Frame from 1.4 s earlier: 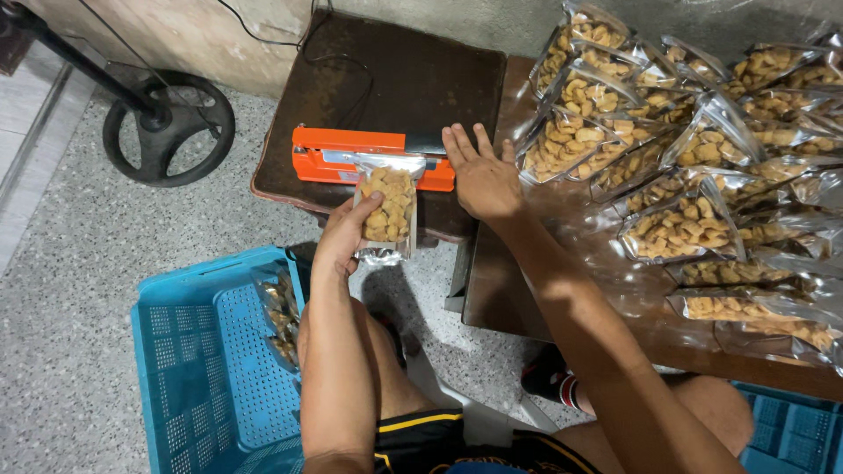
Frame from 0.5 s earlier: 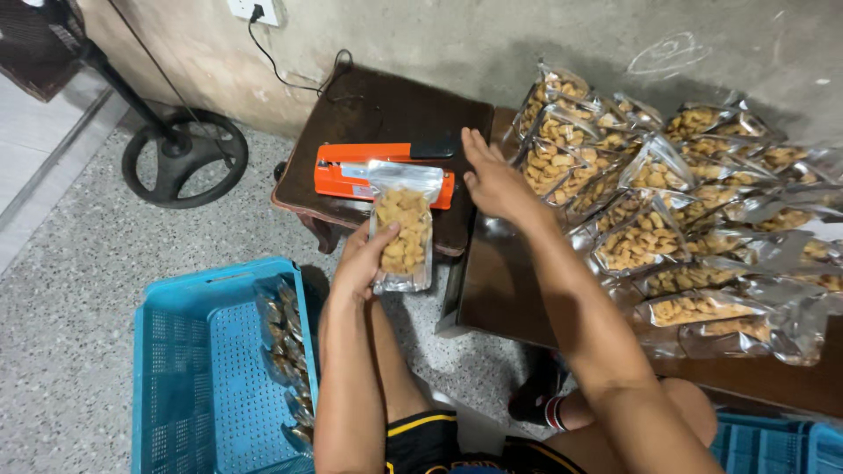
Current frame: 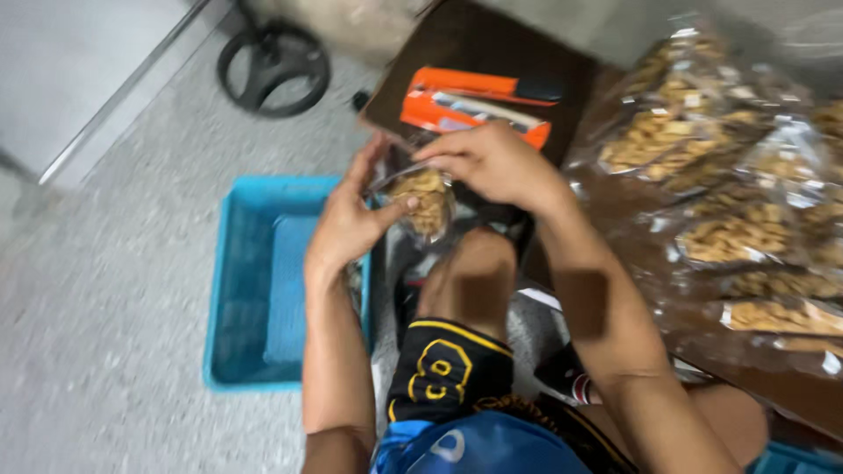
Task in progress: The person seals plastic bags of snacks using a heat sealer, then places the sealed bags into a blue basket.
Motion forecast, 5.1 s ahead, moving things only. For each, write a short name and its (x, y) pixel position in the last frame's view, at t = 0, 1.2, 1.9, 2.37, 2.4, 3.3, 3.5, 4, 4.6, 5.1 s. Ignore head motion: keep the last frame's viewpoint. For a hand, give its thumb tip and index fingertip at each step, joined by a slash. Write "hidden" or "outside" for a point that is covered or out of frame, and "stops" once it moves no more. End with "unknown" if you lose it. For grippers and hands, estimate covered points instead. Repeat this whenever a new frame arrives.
clear bag of snacks: (735, 234) (735, 234) (735, 234) (715, 234) (699, 235) (478, 168) stops
left hand: (409, 205)/(387, 151) (326, 285)/(317, 287) (625, 184)/(608, 188) (672, 205)/(662, 186) (668, 208)/(659, 180) (482, 145)/(488, 159) stops
right hand: (434, 163)/(425, 156) (319, 288)/(309, 276) (673, 195)/(689, 171) (777, 235)/(768, 229) (768, 235)/(755, 221) (581, 127)/(568, 75) (579, 137)/(563, 86) (568, 151)/(559, 105) (567, 153)/(560, 106) (575, 153)/(561, 104)

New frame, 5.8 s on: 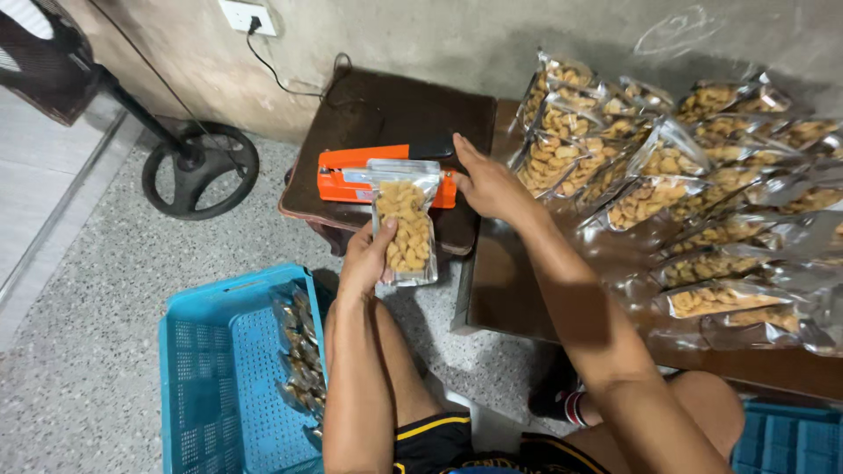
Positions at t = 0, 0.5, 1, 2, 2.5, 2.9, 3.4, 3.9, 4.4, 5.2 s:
clear bag of snacks: (404, 225) (298, 290) (258, 412) hidden hidden hidden hidden hidden hidden hidden
clear bag of snacks: (547, 165) (547, 165) (547, 165) (547, 165) (547, 165) (540, 168) (490, 207) (437, 244) (392, 230) (390, 232)
left hand: (392, 223)/(402, 224) (302, 311)/(275, 261) (236, 413)/(228, 408) (277, 349)/(279, 357) (466, 192)/(468, 179) (492, 183)/(491, 177) (487, 227)/(469, 177) (435, 224)/(438, 224) (391, 204)/(396, 216) (391, 201)/(392, 213)
right hand: (455, 178)/(457, 132) (323, 251)/(310, 244) (254, 405)/(243, 407) (283, 365)/(273, 351) (493, 195)/(479, 157) (550, 150)/(556, 133) (507, 161)/(501, 152) (469, 165)/(457, 138) (464, 181)/(451, 143) (467, 185)/(454, 154)

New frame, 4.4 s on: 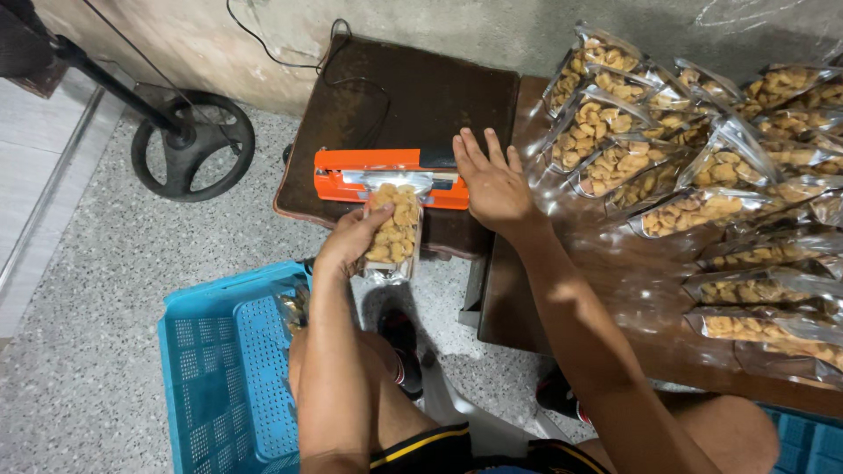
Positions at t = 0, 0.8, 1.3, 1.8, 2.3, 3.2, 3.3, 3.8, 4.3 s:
clear bag of snacks: (394, 225) (391, 228) (389, 229) (391, 227) (423, 248) (277, 401) (286, 411) hidden hidden
left hand: (391, 207)/(397, 216) (390, 204)/(393, 214) (390, 205)/(393, 215) (394, 210)/(396, 215) (423, 255)/(419, 249) (236, 416)/(220, 408) (262, 428)/(235, 419) (329, 413)/(307, 412) (282, 384)/(276, 387)
right hand: (475, 182)/(461, 138) (478, 185)/(464, 149) (477, 188)/(463, 149) (480, 194)/(461, 143) (477, 210)/(479, 166) (241, 413)/(230, 411) (257, 423)/(247, 421) (315, 420)/(300, 410) (287, 388)/(292, 383)

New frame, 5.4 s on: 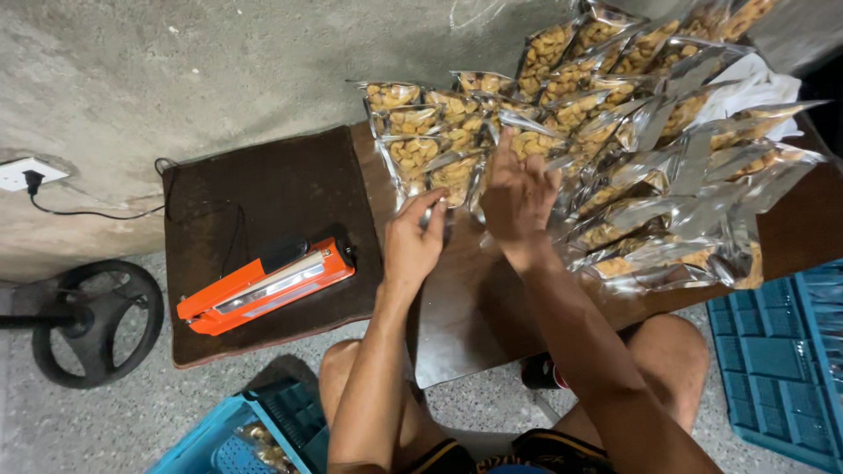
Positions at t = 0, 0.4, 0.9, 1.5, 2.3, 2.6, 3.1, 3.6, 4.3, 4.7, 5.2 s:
orange heat sealer: (266, 287) (266, 287) (266, 287) (265, 292) (265, 291) (264, 290) (262, 286) (249, 283) stops
clear bag of snacks: (547, 174) (435, 302) (343, 327) (294, 328) (293, 328) (293, 325) (297, 337) (251, 438) hidden hidden hidden
left hand: (441, 205)/(440, 190) (411, 292)/(394, 225) (321, 322)/(345, 310) (268, 326)/(288, 310) (266, 325)/(289, 313) (266, 323)/(290, 311) (275, 339)/(293, 329) outside/(215, 411) outside (204, 463)/(192, 471) (216, 447)/(214, 457)
right hand: (502, 180)/(509, 132) (449, 248)/(428, 218) (345, 256)/(314, 211) (335, 269)/(302, 235) (346, 270)/(306, 236) (350, 274)/(306, 235) (344, 258)/(298, 219) (231, 381)/(224, 376) outside outside/(173, 473) outside

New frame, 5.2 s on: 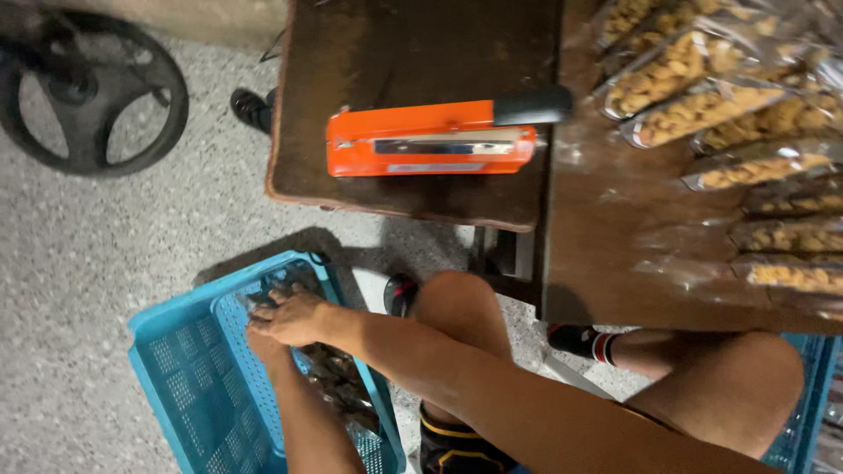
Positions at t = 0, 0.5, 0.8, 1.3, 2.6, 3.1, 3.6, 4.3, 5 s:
orange heat sealer: (432, 138) (432, 138) (432, 138) (432, 138) (432, 150) (424, 156) (415, 155) (412, 154) (437, 147)
clear bag of snacks: (757, 170) (757, 170) (757, 170) (715, 155) (430, 207) (428, 209) (427, 212) (428, 211) (461, 229)
left hand: (275, 303)/(268, 311) (457, 239)/(450, 228) (763, 186)/(757, 164) (781, 179)/(780, 127) (457, 194)/(464, 178) (452, 197)/(465, 189) (456, 199)/(466, 188) (455, 199)/(464, 189) (493, 259)/(507, 249)
right hand: (273, 331)/(252, 327) (476, 279)/(441, 246) (808, 199)/(826, 155) (840, 146)/(823, 141) (576, 150)/(547, 89) (561, 156)/(541, 103) (550, 156)/(529, 108) (553, 158)/(526, 105) (599, 165)/(591, 105)

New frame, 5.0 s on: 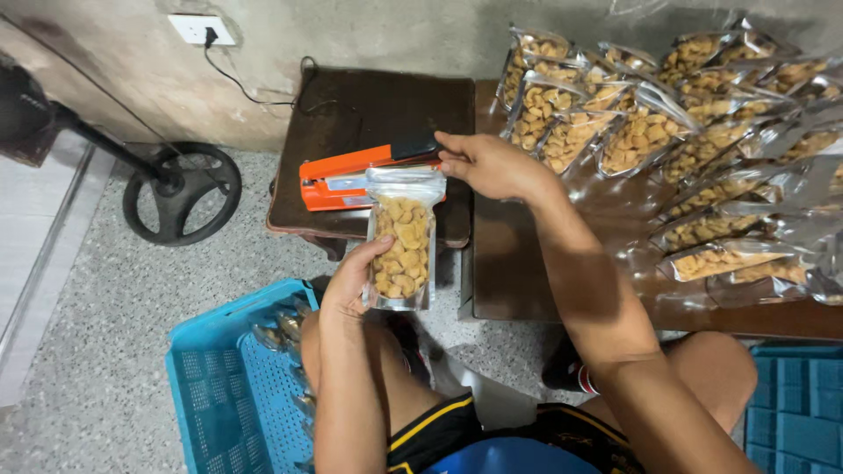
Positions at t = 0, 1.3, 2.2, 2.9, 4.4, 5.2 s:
clear bag of snacks: (573, 140) (573, 140) (573, 140) (565, 139) (393, 229) (384, 233)
left hand: (387, 240)/(406, 238) (266, 368)/(245, 366) (259, 332)/(256, 338) (537, 146)/(532, 133) (389, 188)/(407, 196) (383, 191)/(399, 194)
right hand: (445, 167)/(440, 132) (247, 375)/(243, 371) (238, 342)/(219, 336) (584, 118)/(586, 83) (451, 174)/(425, 132) (455, 183)/(430, 143)

